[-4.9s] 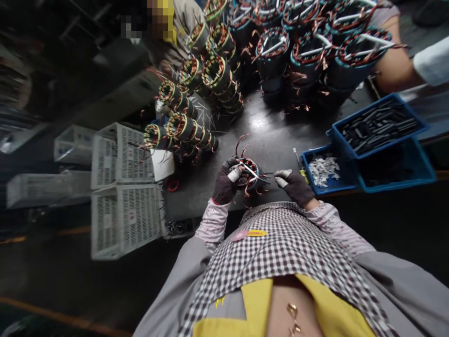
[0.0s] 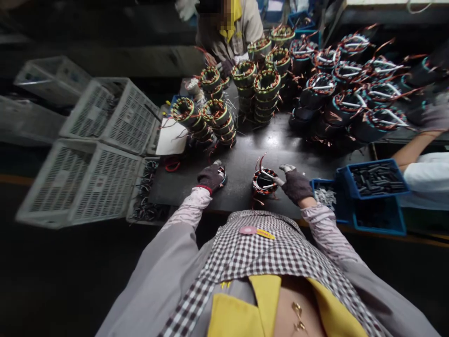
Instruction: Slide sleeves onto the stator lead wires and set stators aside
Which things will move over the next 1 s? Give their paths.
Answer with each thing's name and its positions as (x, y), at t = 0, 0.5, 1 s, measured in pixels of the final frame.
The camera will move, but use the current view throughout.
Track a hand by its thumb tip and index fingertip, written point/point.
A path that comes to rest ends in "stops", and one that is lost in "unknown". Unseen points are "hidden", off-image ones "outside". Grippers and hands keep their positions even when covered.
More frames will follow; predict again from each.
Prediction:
left hand: (222, 174)/(221, 167) (263, 196)/(265, 184) (267, 195)/(266, 191)
right hand: (275, 176)/(280, 168) (260, 173)/(259, 172) (273, 164)/(272, 169)

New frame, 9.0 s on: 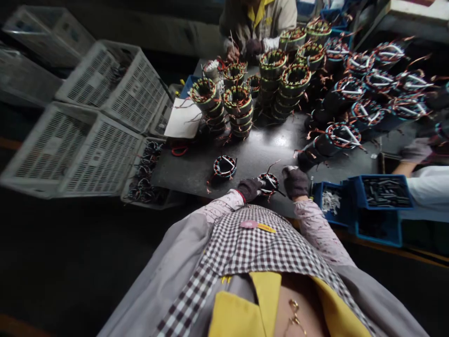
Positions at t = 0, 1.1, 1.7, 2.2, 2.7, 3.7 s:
left hand: (262, 192)/(265, 185) (260, 189)/(265, 189) (266, 193)/(266, 186) (266, 191)/(266, 186) (266, 192)/(267, 188) (282, 181)/(280, 184)

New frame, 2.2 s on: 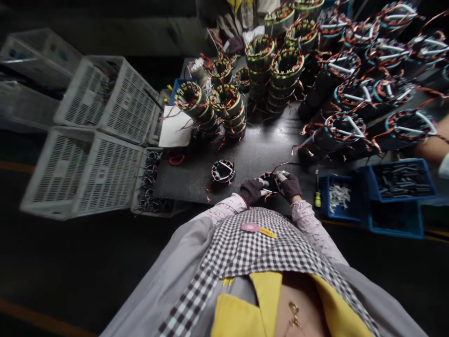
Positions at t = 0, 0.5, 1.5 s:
left hand: (267, 192)/(267, 186) (268, 193)/(268, 188) (282, 183)/(280, 185)
right hand: (276, 173)/(276, 178) (288, 161)/(288, 164) (277, 187)/(276, 186)

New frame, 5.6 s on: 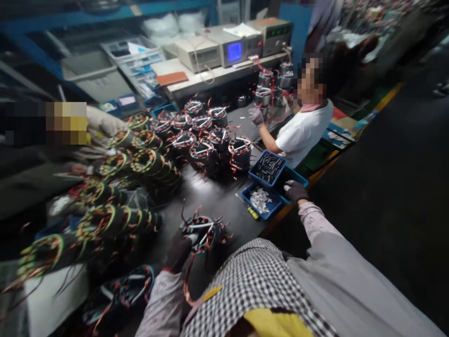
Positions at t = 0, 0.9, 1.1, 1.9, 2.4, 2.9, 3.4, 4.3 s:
black stator with red lead wires: (202, 234) (184, 249) (191, 243) (197, 240) (197, 241) (194, 242) (194, 241) (197, 242)
left hand: (194, 236)/(194, 226) (179, 241)/(179, 235) (184, 239)/(183, 234) (194, 232)/(192, 232) (194, 232)/(192, 233) (192, 233)/(190, 234) (195, 233)/(191, 233) (195, 231)/(194, 231)
right hand: (281, 177)/(283, 182) (206, 228)/(209, 222) unknown

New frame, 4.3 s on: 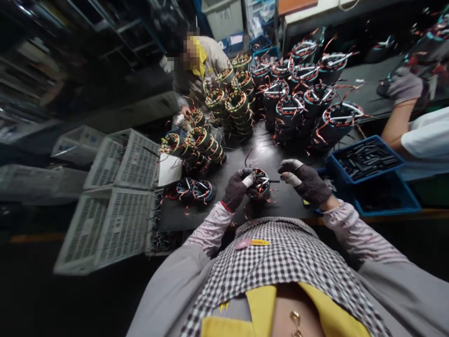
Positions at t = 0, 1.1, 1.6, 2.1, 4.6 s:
left hand: (263, 175)/(257, 175) (265, 172)/(257, 173) (264, 171)/(257, 172) (268, 170)/(260, 172) (253, 202)/(251, 198)
right hand: (274, 176)/(272, 171) (270, 185)/(274, 185) (277, 185)/(273, 184) (275, 180)/(273, 177) unknown

